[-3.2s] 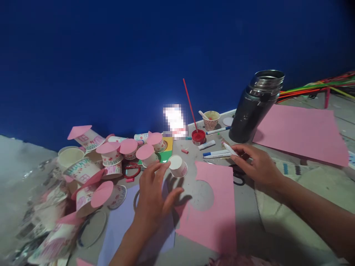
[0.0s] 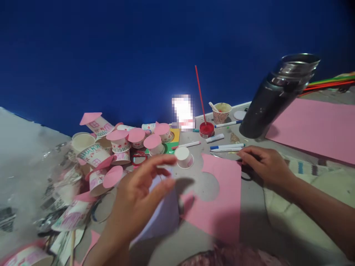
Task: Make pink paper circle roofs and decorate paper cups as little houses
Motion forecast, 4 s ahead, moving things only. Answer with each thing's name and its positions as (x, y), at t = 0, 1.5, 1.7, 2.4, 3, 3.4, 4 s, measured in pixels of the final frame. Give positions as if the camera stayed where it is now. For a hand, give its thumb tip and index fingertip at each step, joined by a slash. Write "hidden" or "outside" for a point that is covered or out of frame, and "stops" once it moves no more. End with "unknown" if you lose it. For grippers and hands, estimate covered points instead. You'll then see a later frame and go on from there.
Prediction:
white paper cup with pink door drawing: (184, 157) (184, 157) (184, 157) (184, 157) (181, 159) (183, 165) (192, 176)
left hand: (171, 171)/(167, 152) (204, 217)/(210, 208) (204, 216)/(209, 207) (182, 183)/(178, 166) (182, 158)/(175, 145) (176, 161)/(178, 150) (182, 168)/(188, 157)
right hand: (239, 154)/(239, 160) (249, 176)/(251, 184) (248, 177)/(251, 187) (243, 168)/(250, 176) (244, 157)/(242, 161) unknown

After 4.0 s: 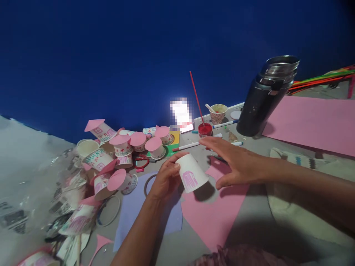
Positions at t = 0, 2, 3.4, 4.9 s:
white paper cup with pink door drawing: (191, 173) (190, 175) (166, 162) (170, 178)
white marker with pink end: (189, 146) hidden (190, 146) (208, 164)
left hand: (182, 165)/(187, 155) (153, 164)/(158, 172) (176, 184)/(161, 148) (173, 196)/(166, 161)

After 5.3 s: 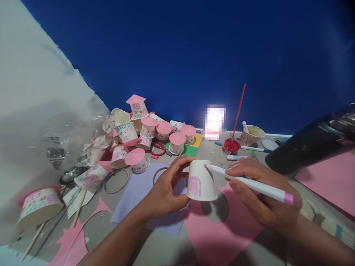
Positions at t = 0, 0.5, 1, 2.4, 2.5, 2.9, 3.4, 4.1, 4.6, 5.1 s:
white marker with pink end: (251, 185) (250, 184) (249, 185) (252, 187) (252, 190) (254, 190) (256, 186) (257, 187) (264, 183) (262, 184)
right hand: (233, 182)/(228, 176) (232, 181)/(228, 176) (233, 182)/(228, 180) (237, 184)/(227, 184) (237, 186)/(227, 187) (238, 186)/(229, 186) (239, 181)/(230, 181) (240, 182)/(232, 183) (244, 178)/(237, 177) (241, 179)/(236, 179)

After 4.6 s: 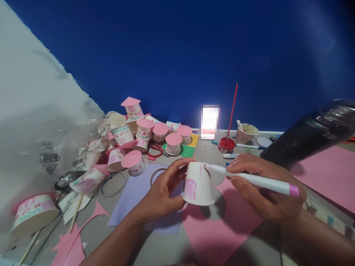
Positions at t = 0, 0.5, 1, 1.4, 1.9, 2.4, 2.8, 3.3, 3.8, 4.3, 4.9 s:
white marker with pink end: (252, 179) (250, 180) (253, 180) (256, 180) (258, 184) (259, 190) (264, 186) (250, 195) (259, 189) (254, 190) (260, 185)
right hand: (235, 175)/(227, 174) (232, 176)/(226, 176) (235, 177)/(229, 175) (238, 176)/(230, 175) (238, 179)/(230, 179) (238, 185)/(231, 188) (240, 183)/(234, 181) (229, 190)/(222, 191) (235, 183)/(230, 184) (233, 183)/(225, 186) (239, 178)/(233, 184)

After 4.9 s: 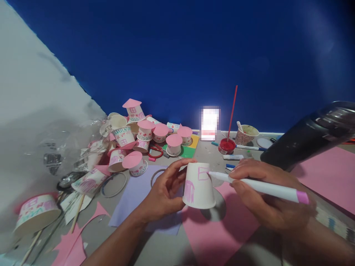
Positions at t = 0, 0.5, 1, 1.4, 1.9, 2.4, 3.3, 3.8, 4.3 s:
white paper cup with pink door drawing: (199, 185) (200, 187) (199, 186) (199, 184) (200, 177) (217, 178) (205, 168) (217, 163) (205, 158)
white marker with pink end: (258, 186) (259, 187) (256, 192) (256, 193) (238, 160) (226, 157) (244, 147) (239, 147) (272, 146)
left hand: (193, 202)/(192, 163) (195, 203)/(194, 165) (194, 203)/(193, 164) (195, 201)/(193, 163) (196, 196)/(193, 160) (208, 187)/(199, 147) (209, 158)/(230, 169) (207, 173)/(201, 142) (206, 171)/(196, 142)
right hand: (238, 179)/(232, 185) (236, 180)/(230, 181) (236, 184)/(226, 192) (235, 185)/(228, 193) (221, 177)/(220, 154) (220, 204)/(211, 150) (239, 198)/(229, 137) (226, 184)/(225, 135) (254, 151)/(246, 140)

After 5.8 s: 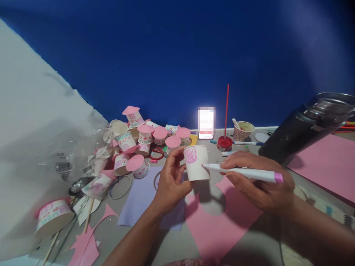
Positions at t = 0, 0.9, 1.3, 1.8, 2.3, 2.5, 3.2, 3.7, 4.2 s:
white marker with pink end: (244, 172) (249, 173) (245, 176) (246, 175) (247, 175) (249, 173) (252, 172) (253, 178) (256, 183)
right hand: (229, 171)/(222, 171) (233, 173)/(227, 173) (231, 176)/(225, 179) (232, 174)/(223, 175) (231, 173)/(224, 175) (233, 172)/(226, 173) (236, 171)/(229, 172) (236, 176)/(228, 181) (237, 178)/(228, 181)

